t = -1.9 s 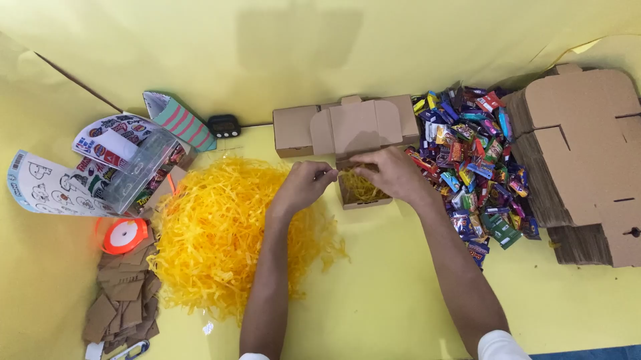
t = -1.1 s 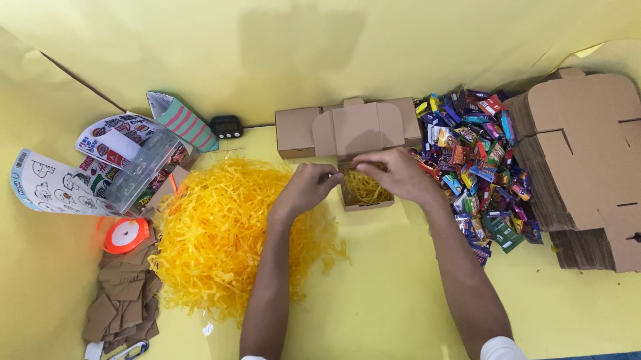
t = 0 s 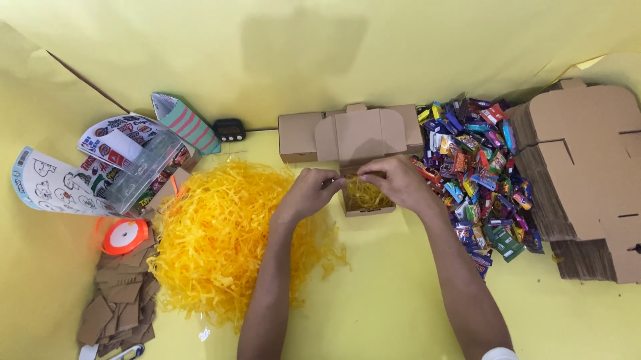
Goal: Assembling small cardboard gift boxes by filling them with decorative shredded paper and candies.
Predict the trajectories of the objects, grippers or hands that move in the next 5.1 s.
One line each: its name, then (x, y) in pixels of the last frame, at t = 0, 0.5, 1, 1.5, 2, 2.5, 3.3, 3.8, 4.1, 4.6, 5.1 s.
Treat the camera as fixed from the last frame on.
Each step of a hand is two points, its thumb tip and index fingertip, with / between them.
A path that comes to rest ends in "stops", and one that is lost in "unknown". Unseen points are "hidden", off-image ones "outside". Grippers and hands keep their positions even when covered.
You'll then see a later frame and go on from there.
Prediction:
left hand: (343, 186)/(344, 188) (345, 185)/(345, 188) (342, 183)/(341, 189) (346, 185)/(348, 190) (343, 186)/(345, 190) (331, 189)/(333, 193) (332, 188)/(334, 193) (334, 190)/(335, 194) (334, 189)/(335, 195) (333, 191)/(334, 198) (343, 183)/(345, 188)
right hand: (362, 179)/(354, 174) (357, 177)/(344, 167) (372, 173)/(362, 169) (358, 184)/(349, 181) (361, 177)/(350, 168) (374, 170)/(363, 161) (366, 175)/(357, 169) (357, 186)/(350, 187) (372, 170)/(356, 161) (359, 192)/(353, 189) (351, 191)/(345, 184)

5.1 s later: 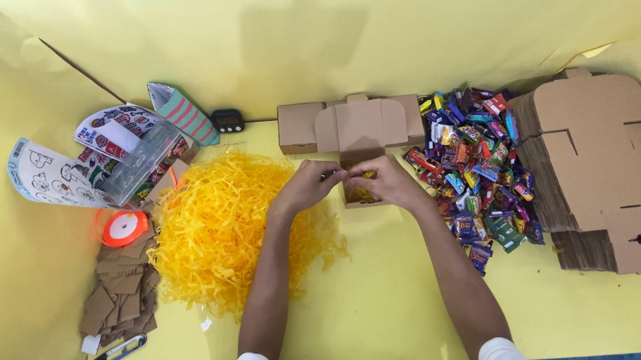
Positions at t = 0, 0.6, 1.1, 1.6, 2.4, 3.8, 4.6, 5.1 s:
left hand: (344, 176)/(345, 181) (348, 174)/(348, 179) (345, 175)/(347, 184) (351, 179)/(351, 187) (346, 179)/(348, 184) (341, 180)/(342, 184) (339, 183)/(341, 184) (329, 182)/(331, 187)
right hand: (352, 184)/(346, 176) (355, 175)/(350, 166) (365, 164)/(363, 158) (359, 181)/(356, 172) (354, 173)/(348, 168) (356, 176)/(343, 162) (350, 179)/(339, 165) (368, 175)/(360, 161)

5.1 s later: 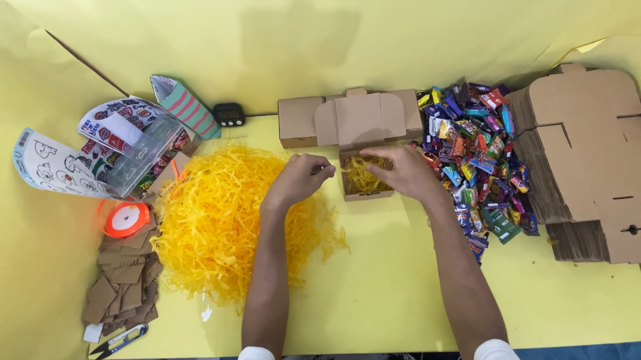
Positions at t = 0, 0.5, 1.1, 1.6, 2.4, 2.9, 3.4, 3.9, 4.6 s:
small tuft of yellow shredded paper: (363, 174) (362, 179) (361, 180) (367, 177) (361, 175) (355, 172) (377, 179) stops
red and orange candy packet: hidden hidden hidden hidden hidden hidden hidden (459, 136) (441, 132)
left hand: (330, 173)/(332, 178) (337, 173)/(339, 179) (347, 173)/(346, 176) (336, 169)/(335, 173) (344, 177)/(342, 165) (341, 173)/(338, 170) (363, 159)/(359, 159) (462, 141)/(455, 145) (441, 139)/(434, 138)
right hand: (369, 166)/(361, 153) (357, 168)/(348, 164) (353, 172)/(344, 162) (371, 165)/(365, 166) (375, 183)/(373, 186) (361, 181)/(361, 182) (438, 130)/(430, 124) (495, 130)/(484, 125) (446, 137)/(447, 120)

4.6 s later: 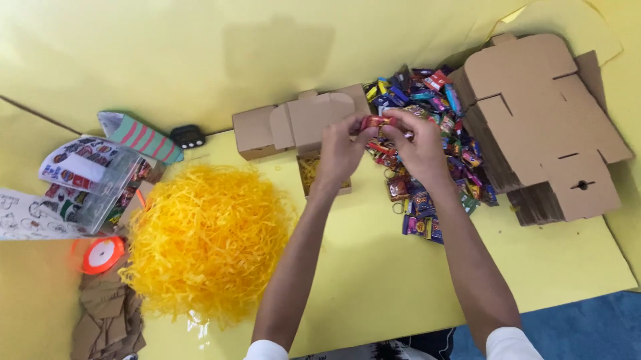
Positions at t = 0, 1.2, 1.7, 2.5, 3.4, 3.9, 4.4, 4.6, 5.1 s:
red and orange candy packet: (378, 122) (312, 166) stops
red and white candy packet: hidden hidden hidden (436, 125) (375, 130) (318, 160) (323, 160) (317, 159) (325, 158)
left hand: (380, 128)/(374, 129) (304, 176)/(300, 165) (313, 155)/(311, 147) (461, 132)/(437, 133) (359, 137)/(366, 126) (302, 166)/(305, 155) (300, 162)/(298, 165) (302, 158)/(302, 168) (307, 169)/(300, 169)
right hand: (382, 126)/(381, 110) (320, 164)/(318, 162) (333, 144)/(332, 150) (495, 101)/(487, 120) (372, 135)/(371, 119) (324, 165)/(322, 155) (331, 171)/(330, 160) (325, 168)/(324, 157) (324, 171)/(329, 154)

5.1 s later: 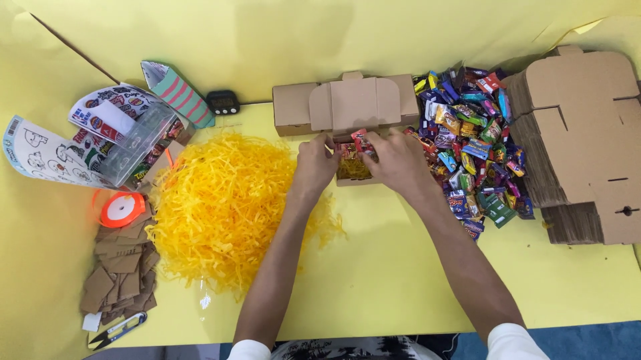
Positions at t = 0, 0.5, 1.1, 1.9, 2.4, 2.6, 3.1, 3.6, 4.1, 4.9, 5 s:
blue candy packet: hidden hidden hidden hidden (586, 116) (585, 100) (478, 72) (355, 125) (347, 153) (346, 134) (346, 134)
left hand: (342, 153)/(334, 152) (338, 160)/(334, 155) (353, 151)/(349, 149) (479, 159)/(468, 154) (484, 140)/(477, 128) (474, 131)/(467, 119) (391, 113)/(384, 105) (329, 139)/(326, 140) (331, 147)/(328, 144) (334, 149)/(313, 128) (332, 149)/(314, 127)
right hand: (361, 158)/(368, 141) (367, 163)/(371, 163) (380, 129)/(379, 133) (510, 112)/(497, 119) (502, 115)/(497, 110) (488, 116)/(486, 100) (411, 110)/(410, 103) (358, 153)/(357, 140) (354, 163)/(351, 161) (395, 131)/(406, 123) (398, 131)/(408, 126)

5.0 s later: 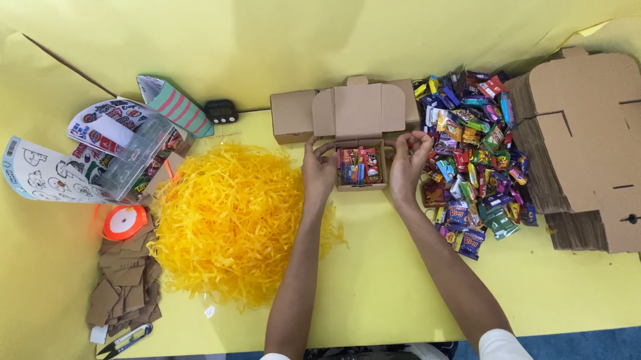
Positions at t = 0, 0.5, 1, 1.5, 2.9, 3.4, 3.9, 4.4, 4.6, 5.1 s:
left hand: (335, 158)/(316, 135) (327, 152)/(316, 128) (324, 146)/(327, 137) (328, 137)/(330, 122) (344, 134)/(323, 104) (341, 126)/(334, 99) (330, 125)/(331, 100) (348, 131)/(337, 100) (349, 131)/(340, 100) (348, 142)/(342, 107)
right hand: (403, 140)/(413, 134) (396, 136)/(393, 125) (407, 121)/(379, 124) (407, 119)/(386, 127) (407, 112)/(376, 104) (370, 139)/(374, 98) (355, 168)/(358, 120) (366, 142)/(371, 113) (365, 143)/(370, 113) (364, 147)/(365, 123)

